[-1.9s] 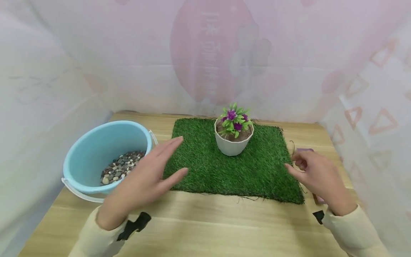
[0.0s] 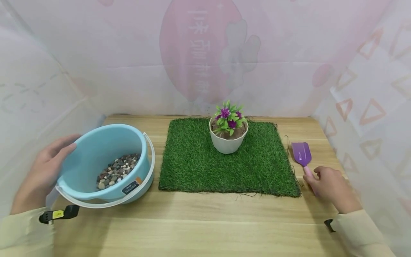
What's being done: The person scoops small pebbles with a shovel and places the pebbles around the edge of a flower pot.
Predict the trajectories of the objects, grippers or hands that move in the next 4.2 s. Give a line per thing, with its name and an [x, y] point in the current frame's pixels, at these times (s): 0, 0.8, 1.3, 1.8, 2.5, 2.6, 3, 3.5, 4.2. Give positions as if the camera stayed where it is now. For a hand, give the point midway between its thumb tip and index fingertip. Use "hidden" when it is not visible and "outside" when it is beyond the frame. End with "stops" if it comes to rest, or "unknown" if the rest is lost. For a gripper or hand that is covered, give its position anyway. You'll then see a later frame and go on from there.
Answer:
light blue plastic bucket: [106, 166] [106, 165] [106, 165] [105, 166] [109, 174] [109, 175] [111, 180] [118, 190] [135, 206]
purple shovel with pink handle: [306, 168] [306, 166] [306, 165] [309, 161] [307, 159] [307, 160] [306, 159] [304, 158] [302, 159]
left hand: [75, 141] [73, 139] [75, 140] [73, 141] [75, 150] [74, 153] [74, 159] [79, 167] [99, 174]
right hand: [302, 177] [303, 175] [306, 172] [308, 166] [310, 164] stops

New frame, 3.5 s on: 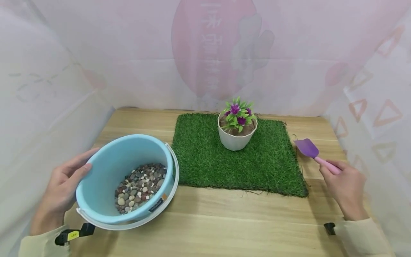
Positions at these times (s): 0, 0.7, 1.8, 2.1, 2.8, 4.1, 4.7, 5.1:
light blue plastic bucket: [127, 181] [145, 198] [178, 206] [185, 206] [202, 204] [207, 203] stops
purple shovel with pink handle: [317, 158] [315, 159] [312, 159] [312, 158] [309, 158] [309, 152] [299, 151] [290, 157]
left hand: [91, 158] [109, 165] [146, 164] [153, 163] [171, 160] [178, 158] stops
right hand: [318, 163] [317, 163] [314, 164] [314, 162] [312, 163] [314, 158] [308, 157] [301, 164]

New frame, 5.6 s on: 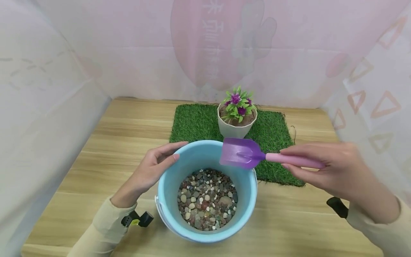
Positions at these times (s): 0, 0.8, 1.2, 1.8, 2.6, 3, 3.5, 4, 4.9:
purple shovel with pink handle: [266, 157] [244, 169] [240, 172] [236, 177] [221, 180] [221, 180] [222, 179] [217, 178] [210, 184]
right hand: [280, 164] [242, 173] [239, 179] [243, 178] [219, 182] [221, 182] [222, 179] [217, 180] [207, 187]

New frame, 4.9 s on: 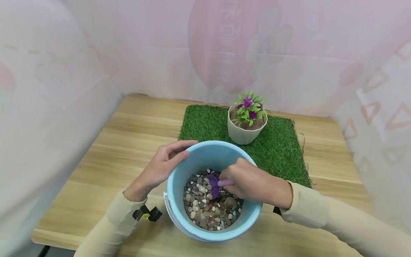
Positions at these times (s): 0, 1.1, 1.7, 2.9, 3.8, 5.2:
purple shovel with pink handle: [219, 183] [221, 185] [220, 182] [248, 173] [261, 168] [277, 163]
scoopful of small pebbles: [202, 188] [193, 190] [190, 185] [215, 171] [229, 162] [244, 153]
right hand: [216, 187] [221, 186] [221, 183] [253, 175] [266, 171] [281, 165]

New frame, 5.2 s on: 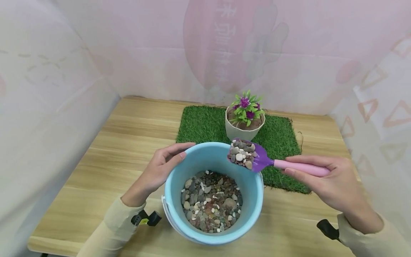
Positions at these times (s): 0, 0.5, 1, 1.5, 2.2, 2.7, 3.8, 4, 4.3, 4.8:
purple shovel with pink handle: [275, 163] [279, 160] [282, 156] [287, 150] [285, 139] [279, 135] [272, 125] [271, 123] stops
scoopful of small pebbles: [242, 153] [248, 149] [254, 144] [262, 137] [264, 128] [260, 125] [255, 123] [255, 122] [254, 122] hidden
right hand: [280, 165] [284, 162] [286, 159] [290, 153] [286, 142] [278, 136] [268, 126] [268, 124] stops

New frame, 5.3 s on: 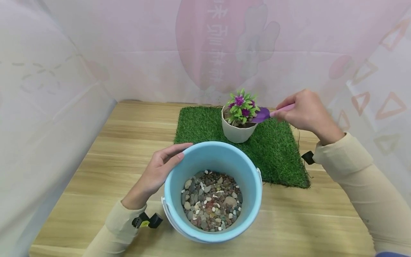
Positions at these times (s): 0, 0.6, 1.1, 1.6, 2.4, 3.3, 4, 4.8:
purple shovel with pink handle: [270, 115] [273, 116] [278, 116] [292, 117] [297, 139] [257, 163] [244, 171] [236, 184]
right hand: [266, 116] [269, 117] [273, 117] [289, 119] [308, 141] [256, 167] [245, 175] [230, 177]

